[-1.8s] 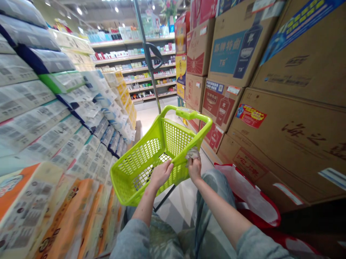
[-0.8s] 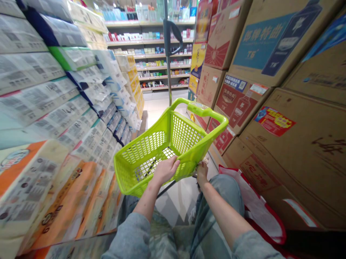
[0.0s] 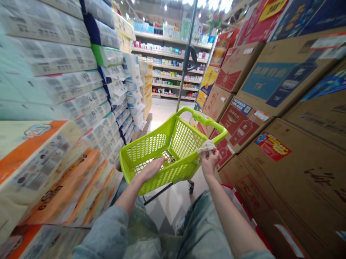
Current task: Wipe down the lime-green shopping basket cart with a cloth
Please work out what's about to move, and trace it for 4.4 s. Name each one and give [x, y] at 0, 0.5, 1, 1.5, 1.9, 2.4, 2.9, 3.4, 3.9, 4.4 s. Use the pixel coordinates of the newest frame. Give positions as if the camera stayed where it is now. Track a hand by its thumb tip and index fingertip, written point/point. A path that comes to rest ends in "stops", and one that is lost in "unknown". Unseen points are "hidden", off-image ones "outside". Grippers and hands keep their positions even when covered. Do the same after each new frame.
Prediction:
crumpled off-white cloth: [206, 149] [177, 161] [184, 153] [185, 157] [187, 155] [184, 161] [189, 155] [181, 171] stops
left hand: [165, 158]/[169, 160] [167, 166]/[165, 176] [169, 167]/[166, 175] [166, 169]/[167, 176] [172, 175]/[172, 180] [173, 176]/[175, 181] [169, 185]/[169, 185] [168, 183]/[167, 181] [168, 182]/[167, 181] [166, 180]/[166, 179]
right hand: [204, 151]/[204, 148] [175, 162]/[173, 163] [182, 156]/[179, 155] [183, 158]/[181, 158] [185, 158]/[183, 157] [183, 164]/[180, 163] [187, 157]/[185, 157] [179, 173]/[179, 169] [183, 173]/[181, 173] [181, 171]/[180, 168]

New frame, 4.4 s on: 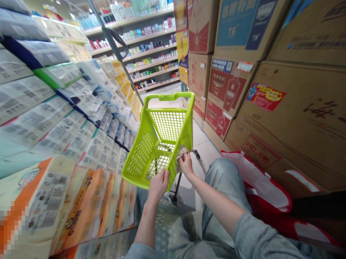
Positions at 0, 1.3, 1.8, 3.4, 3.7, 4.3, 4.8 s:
crumpled off-white cloth: [182, 156] [183, 144] [177, 154] [172, 163] [173, 161] [175, 156] [171, 161]
left hand: [167, 172]/[168, 170] [163, 168]/[165, 169] [161, 167]/[163, 169] [161, 166]/[162, 170] [161, 165]/[163, 169] [162, 164]/[163, 166] [161, 161]/[164, 164]
right hand: [181, 157]/[179, 155] [182, 145]/[180, 145] [175, 158]/[174, 155] [173, 166]/[171, 164] [170, 165]/[167, 164] [172, 162]/[169, 160] [169, 168]/[166, 166]

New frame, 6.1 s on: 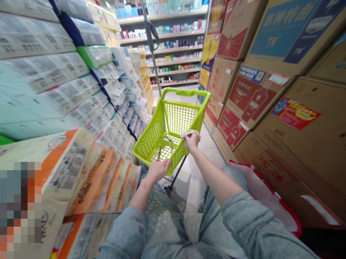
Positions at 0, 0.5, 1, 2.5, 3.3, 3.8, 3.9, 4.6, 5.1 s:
lime-green shopping basket cart: [172, 132] [171, 131] [169, 134] [177, 135] [177, 134] [176, 136] [176, 136] [174, 138] [174, 141]
crumpled off-white cloth: [189, 135] [181, 152] [186, 141] [193, 144] [198, 170] [195, 180] [195, 180] [196, 174] [197, 182]
left hand: [170, 161]/[168, 166] [172, 161]/[170, 166] [164, 169]/[165, 163] [180, 167]/[178, 167] [180, 166]/[177, 167] [180, 171]/[177, 172] [181, 172]/[179, 171] [170, 170]/[170, 171] [175, 176]/[176, 175]
right hand: [185, 137]/[185, 137] [179, 153]/[179, 151] [179, 145]/[180, 144] [192, 151]/[189, 152] [198, 168]/[198, 164] [194, 175]/[194, 174] [194, 176]/[194, 175] [197, 169]/[199, 169] [200, 174]/[200, 171]

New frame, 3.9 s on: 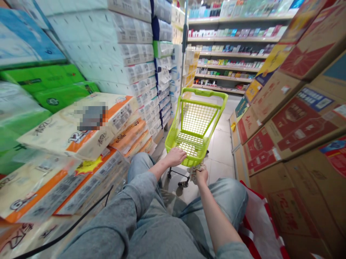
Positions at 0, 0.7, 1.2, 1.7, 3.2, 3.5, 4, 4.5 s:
lime-green shopping basket cart: [195, 127] [193, 128] [193, 130] [190, 131] [186, 126] stops
crumpled off-white cloth: [195, 172] [198, 166] [197, 171] [187, 165] [188, 171] [188, 164] [186, 169] [186, 169]
left hand: [187, 156]/[185, 156] [178, 151]/[178, 153] [181, 157]/[182, 158] [186, 162]/[188, 161] [184, 154]/[185, 154] stops
right hand: [196, 168]/[197, 169] [202, 163]/[203, 164] [203, 166]/[203, 165] [180, 163]/[179, 163] [192, 166]/[192, 164] [190, 160]/[190, 158] [189, 166]/[189, 164] [189, 162]/[191, 162]

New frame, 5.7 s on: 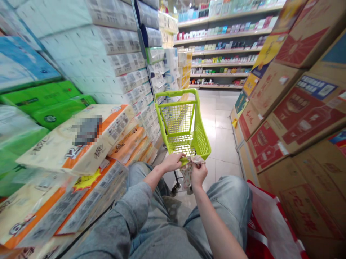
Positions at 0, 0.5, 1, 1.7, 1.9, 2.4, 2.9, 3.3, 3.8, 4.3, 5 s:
crumpled off-white cloth: [190, 167] [187, 155] [193, 156] [178, 166] [195, 163] [184, 162] [197, 156] [180, 164] [189, 158] [193, 156] [191, 165]
left hand: [179, 162]/[185, 157] [179, 156]/[182, 150] [173, 151]/[174, 144] [171, 150]/[172, 147] [170, 150]/[171, 148] [171, 150]/[173, 148] [172, 151]/[173, 149] [173, 151]/[174, 147] [176, 150]/[177, 143] [180, 151]/[179, 145] [187, 150]/[185, 145]
right hand: [194, 159]/[195, 161] [183, 160]/[182, 158] [194, 159]/[193, 158] [179, 159]/[178, 159] [195, 157]/[195, 157] [185, 157]/[184, 158] [197, 157]/[196, 156] [180, 152]/[181, 156] [189, 151]/[187, 154] [191, 159]/[191, 158] [190, 151]/[191, 154]

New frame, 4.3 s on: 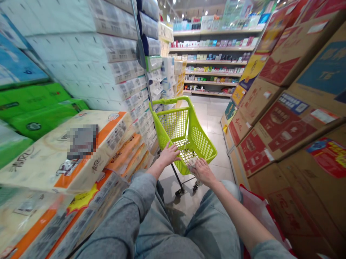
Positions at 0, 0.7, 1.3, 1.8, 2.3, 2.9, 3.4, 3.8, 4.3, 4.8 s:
crumpled off-white cloth: [193, 164] [192, 173] [193, 172] [197, 167] [207, 168] [205, 175] [199, 174] [203, 169] [206, 165] [205, 160]
left hand: [181, 160]/[180, 154] [187, 159]/[185, 153] [189, 158]/[187, 153] [192, 158]/[191, 152] [196, 156]/[194, 153] [198, 154]/[195, 153] [199, 154]/[195, 153] [199, 154]/[195, 153] [197, 155]/[198, 151] [183, 145]/[183, 145]
right hand: [192, 168]/[192, 166] [190, 159]/[191, 162] [195, 156]/[194, 158] [200, 152]/[197, 156] [210, 151]/[205, 156] [214, 171]/[210, 170] [205, 167]/[204, 170] [207, 166]/[208, 165] [210, 164]/[209, 163] [206, 159]/[205, 157]

